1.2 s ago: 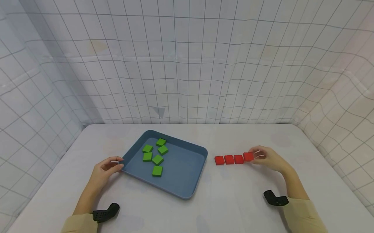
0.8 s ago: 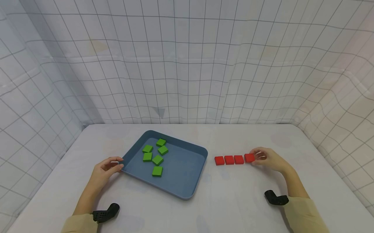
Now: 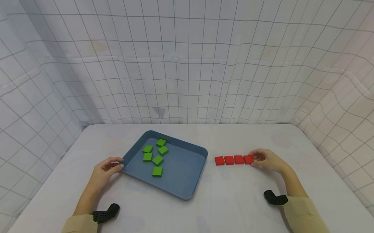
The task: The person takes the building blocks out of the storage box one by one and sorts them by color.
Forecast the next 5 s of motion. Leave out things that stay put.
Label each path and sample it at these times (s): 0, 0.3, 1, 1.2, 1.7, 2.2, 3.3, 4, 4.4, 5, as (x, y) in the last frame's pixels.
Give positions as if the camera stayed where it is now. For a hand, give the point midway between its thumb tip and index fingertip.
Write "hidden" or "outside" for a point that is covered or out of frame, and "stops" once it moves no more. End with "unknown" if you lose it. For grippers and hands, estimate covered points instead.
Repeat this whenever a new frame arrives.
right hand: (244, 160) (244, 160) (230, 146) (222, 146) (200, 149) (183, 155) (161, 167) (155, 170) stops

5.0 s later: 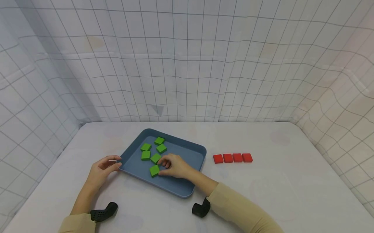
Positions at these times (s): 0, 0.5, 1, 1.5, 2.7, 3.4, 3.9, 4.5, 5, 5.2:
green square block: (154, 170) (155, 171) (155, 168) (161, 163) (202, 163) (217, 169) (221, 173) (221, 174) stops
right hand: (153, 169) (152, 169) (152, 168) (158, 164) (199, 164) (215, 171) (217, 175) (218, 175) stops

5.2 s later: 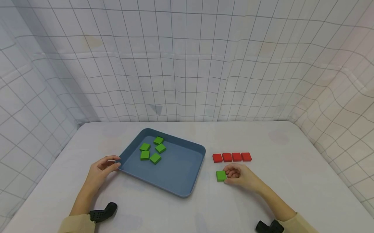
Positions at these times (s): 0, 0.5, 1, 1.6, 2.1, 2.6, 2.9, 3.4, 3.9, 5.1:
right hand: (218, 177) (217, 172) (202, 158) (177, 153) (162, 154) (154, 157) stops

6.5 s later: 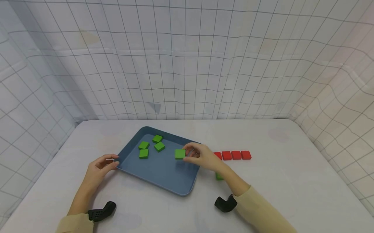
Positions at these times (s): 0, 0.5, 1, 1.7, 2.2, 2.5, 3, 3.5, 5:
green square block: (180, 154) (194, 158) (207, 162) (224, 167) (231, 172) stops
right hand: (177, 155) (191, 159) (204, 164) (222, 169) (228, 173) (229, 174) (228, 174) (228, 175) (201, 149)

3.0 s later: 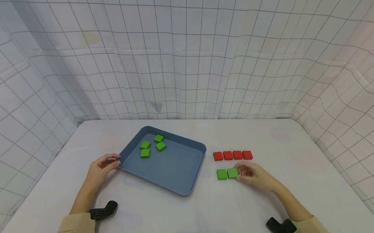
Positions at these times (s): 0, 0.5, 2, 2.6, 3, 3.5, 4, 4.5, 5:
right hand: (229, 174) (229, 175) (202, 149) (180, 138) (170, 137) (160, 137) (157, 137) (155, 143) (154, 146)

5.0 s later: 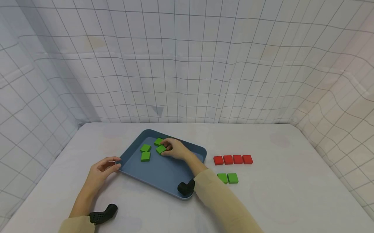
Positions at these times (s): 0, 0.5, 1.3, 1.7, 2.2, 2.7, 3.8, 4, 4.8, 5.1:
green square block: (161, 150) (160, 151) (159, 151) (160, 146) (169, 146) (184, 144) (225, 162) (231, 165) (245, 175) (244, 177)
right hand: (155, 148) (156, 150) (156, 150) (157, 146) (165, 146) (181, 145) (222, 163) (228, 165) (241, 176) (240, 178)

